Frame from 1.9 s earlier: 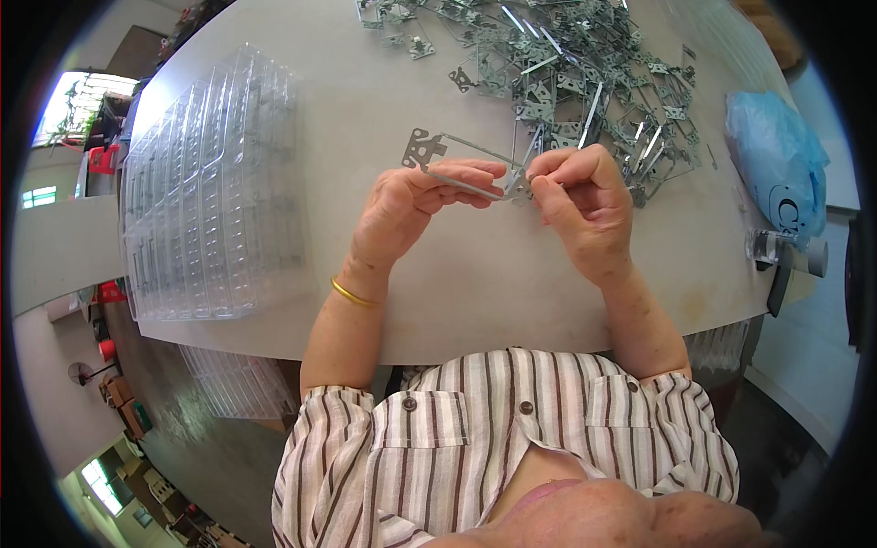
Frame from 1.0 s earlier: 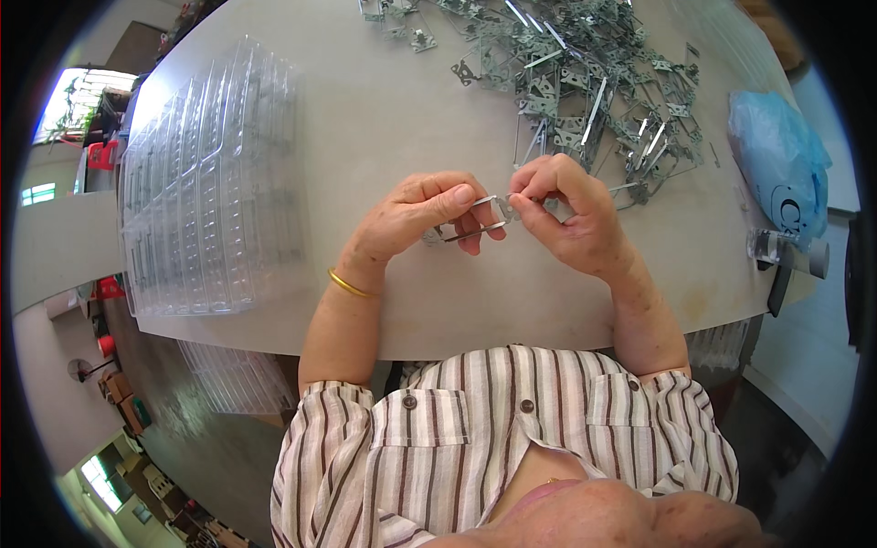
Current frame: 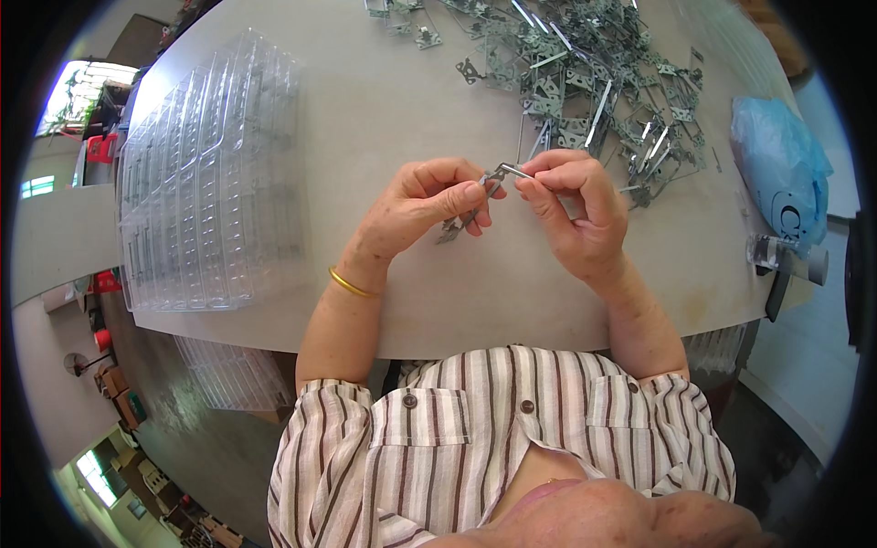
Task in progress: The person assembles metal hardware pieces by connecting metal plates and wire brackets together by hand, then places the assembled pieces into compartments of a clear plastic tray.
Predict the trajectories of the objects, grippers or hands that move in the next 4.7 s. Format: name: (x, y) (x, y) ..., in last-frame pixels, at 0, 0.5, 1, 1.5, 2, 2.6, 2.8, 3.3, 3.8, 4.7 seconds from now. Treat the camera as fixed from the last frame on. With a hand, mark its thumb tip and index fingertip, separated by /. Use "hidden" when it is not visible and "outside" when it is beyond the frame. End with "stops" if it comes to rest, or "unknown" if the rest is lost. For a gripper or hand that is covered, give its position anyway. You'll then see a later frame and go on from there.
metal bracket with perforated end plates: (470, 204) (480, 193) (467, 208) (464, 194) (464, 193) (477, 198) (474, 210) (487, 228) (470, 208) (498, 187)
thin metal strip tool: (521, 173) (518, 172) (506, 195) (513, 167) (510, 167) (507, 178) (507, 192) (522, 184) (537, 176) (523, 186)
left hand: (476, 185)/(487, 200) (489, 206)/(479, 200) (498, 225)/(484, 214) (469, 183)/(469, 186) (471, 185)/(465, 186) (478, 210)/(460, 208) (479, 223)/(461, 217) (491, 248)/(470, 239) (475, 191)/(479, 204) (492, 201)/(481, 204)
right hand: (527, 185)/(543, 178) (515, 185)/(528, 194) (515, 195)/(515, 192) (523, 183)/(524, 174) (523, 179)/(523, 176) (524, 177)/(510, 178) (523, 184)/(506, 192) (530, 190)/(537, 195) (562, 171)/(565, 169) (528, 197)/(528, 205)

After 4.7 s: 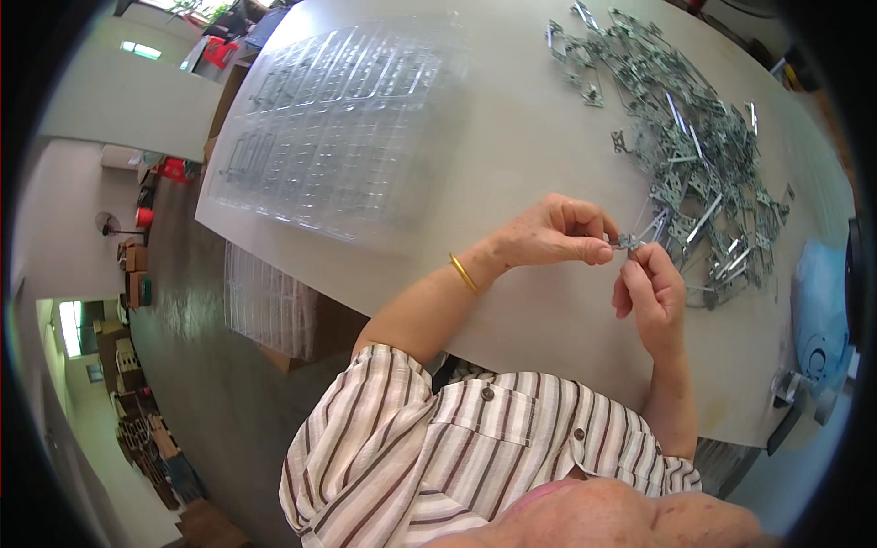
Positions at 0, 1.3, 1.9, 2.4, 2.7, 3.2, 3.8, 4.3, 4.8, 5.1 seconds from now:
metal bracket with perforated end plates: (614, 245) (598, 199) (601, 202) (599, 205) (599, 207) (596, 207) (595, 212) (605, 209) (608, 227) (601, 230)
thin metal strip tool: (632, 252) (552, 260) hidden hidden hidden hidden hidden hidden hidden hidden
left hand: (606, 254)/(594, 253) (606, 183)/(602, 195) (606, 186)/(602, 198) (606, 193)/(601, 204) (605, 194)/(601, 205) (600, 196)/(605, 205) (598, 203)/(600, 211) (609, 199)/(609, 210) (618, 215)/(611, 226) (610, 209)/(600, 223)
right hand: (632, 263)/(630, 269) (546, 276)/(549, 266) (579, 273)/(582, 264) (576, 271)/(580, 266) (574, 275)/(578, 267) (570, 280)/(573, 271) (570, 275)/(570, 274) (606, 252)/(603, 249) (653, 201)/(652, 194) (645, 208)/(645, 197)

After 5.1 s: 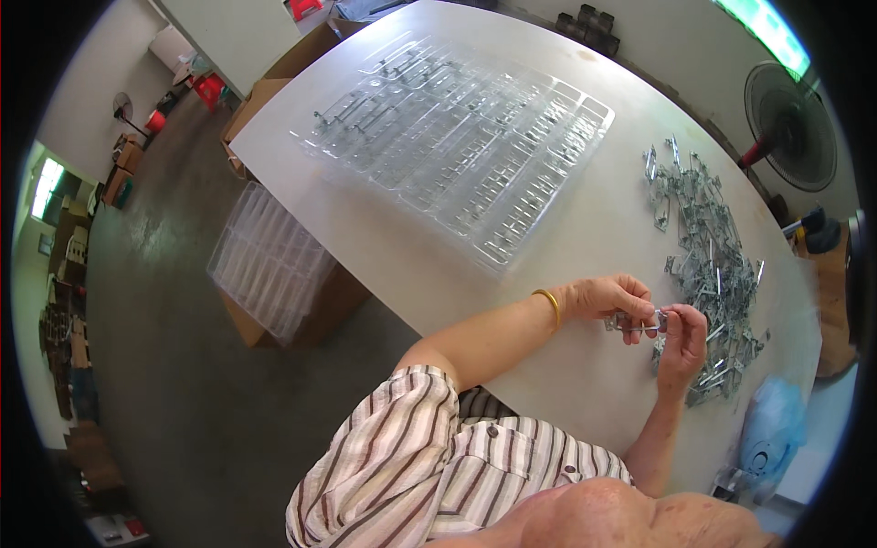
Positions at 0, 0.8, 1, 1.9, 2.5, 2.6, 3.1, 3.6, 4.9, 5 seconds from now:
metal bracket with perforated end plates: (637, 323) (643, 316) (669, 320) (750, 329) (750, 317) (751, 319) (745, 318) (711, 316) (646, 347) (650, 349)
left hand: (653, 311)/(640, 318) (641, 297)/(635, 310) (660, 294)/(657, 307) (710, 313)/(708, 321) (716, 314)/(713, 322) (716, 313)/(712, 321) (711, 312)/(706, 320) (686, 316)/(681, 323) (647, 334)/(633, 335) (646, 335)/(632, 335)
right hand: (673, 317)/(676, 309) (680, 317)/(687, 312) (698, 326)/(704, 320) (760, 336)/(761, 333) (761, 327)/(760, 325) (762, 329)/(760, 327) (757, 328)/(757, 324) (726, 333)/(728, 327) (680, 365)/(690, 362) (684, 364)/(693, 361)

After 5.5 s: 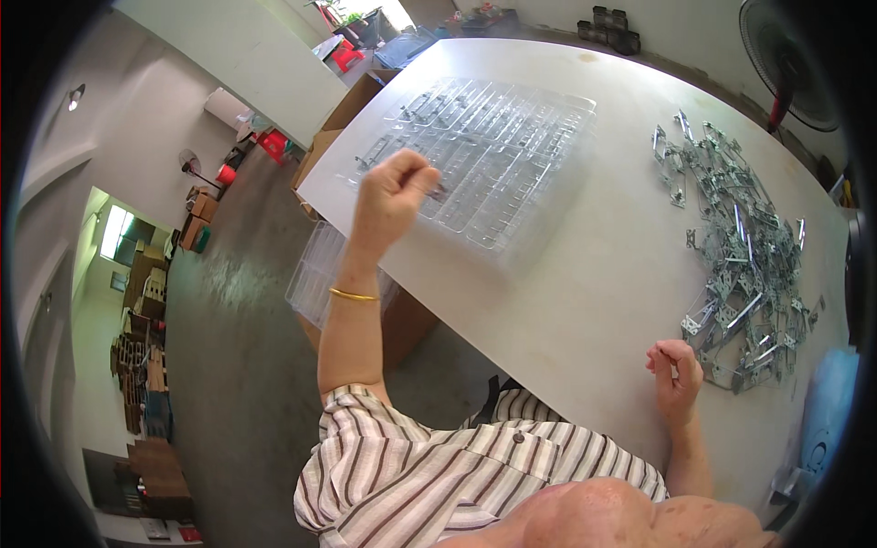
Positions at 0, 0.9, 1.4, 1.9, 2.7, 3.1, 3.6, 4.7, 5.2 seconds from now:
metal bracket with perforated end plates: (433, 189) (381, 147) (396, 155) (418, 168) (417, 167) (417, 167) (417, 167) hidden hidden
thin metal strip tool: hidden (675, 342) (678, 340) (678, 341) (674, 342) (670, 343) (639, 339) (572, 372) (573, 368)
left hand: (441, 174)/(435, 181) (369, 157)/(364, 163) (382, 165)/(378, 168) (407, 174)/(401, 173) (413, 180)/(402, 183) (409, 177)/(399, 177) (552, 220)/(553, 214) (655, 158)/(661, 150) (675, 170)/(667, 148)
right hand: (659, 351)/(662, 348) (673, 346)/(674, 345) (675, 345)/(677, 345) (675, 345)/(676, 345) (671, 347)/(672, 346) (667, 348)/(670, 348) (637, 348)/(636, 340) (584, 377)/(584, 369) (579, 378)/(582, 372)

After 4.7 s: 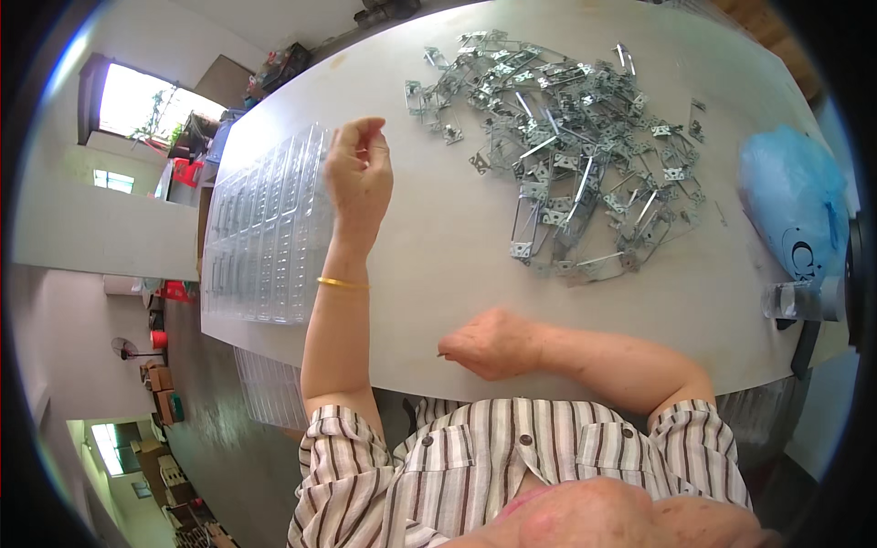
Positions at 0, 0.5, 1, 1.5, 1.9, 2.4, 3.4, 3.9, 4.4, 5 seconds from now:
thin metal strip tool: (443, 356) (445, 351) (445, 346) (444, 345) (446, 345) (452, 338) (465, 324) (479, 259) (496, 170) (477, 194)
metal bracket with perforated end plates: hidden hidden hidden hidden (453, 94) (453, 93) (468, 199) (463, 222) (462, 224) (468, 236)
left hand: (383, 136)/(386, 123) (447, 111)/(429, 98) (451, 109)/(437, 98) (450, 109)/(437, 100) (455, 118)/(438, 105) (453, 108)/(436, 105) (456, 210)/(468, 195) (453, 237)/(463, 209) (440, 213)/(467, 211) (442, 228)/(486, 217)

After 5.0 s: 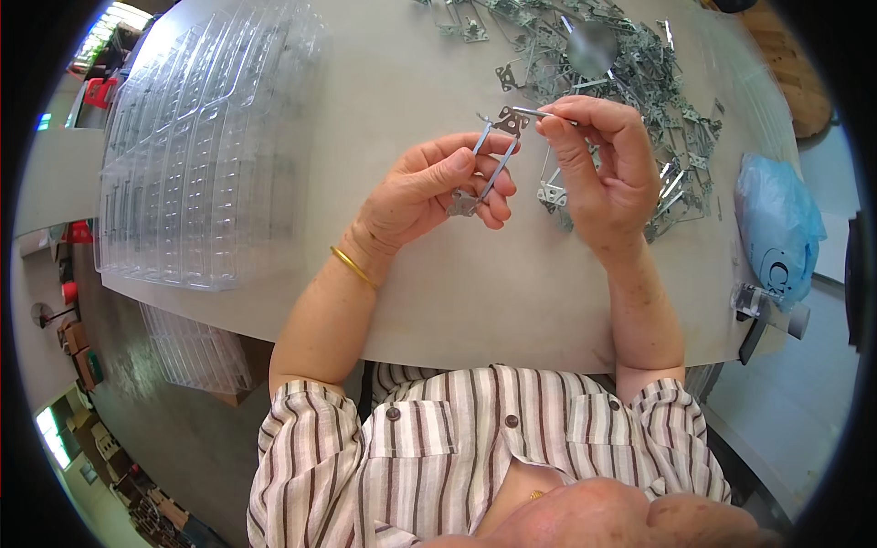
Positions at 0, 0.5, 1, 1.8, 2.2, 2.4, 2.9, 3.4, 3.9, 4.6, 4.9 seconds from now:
thin metal strip tool: (537, 114) (532, 123) (546, 135) (545, 152) (532, 160) (527, 163) (582, 173) (558, 164) (547, 164) (555, 213) (571, 176)
metal bracket with perforated end plates: (488, 162) (489, 163) (498, 168) (495, 177) (503, 181) (499, 186) (508, 205) (494, 188) (496, 194) (506, 220) (506, 213)
left hand: (460, 145)/(509, 141) (466, 151)/(512, 145) (476, 159)/(518, 151) (486, 177)/(513, 158) (498, 195)/(511, 167) (499, 200)/(510, 167) (501, 213)/(523, 196) (483, 180)/(522, 172) (496, 204)/(519, 173) (505, 236)/(523, 209) (503, 226)/(525, 205)
right hand: (551, 121)/(565, 114) (542, 133)/(553, 124) (553, 145)/(566, 140) (554, 168)/(565, 166) (546, 177)/(545, 160) (538, 180)/(534, 170) (579, 167)/(579, 163) (561, 176)/(571, 165) (554, 177)/(557, 159) (555, 180)/(545, 190) (583, 156)/(575, 164)

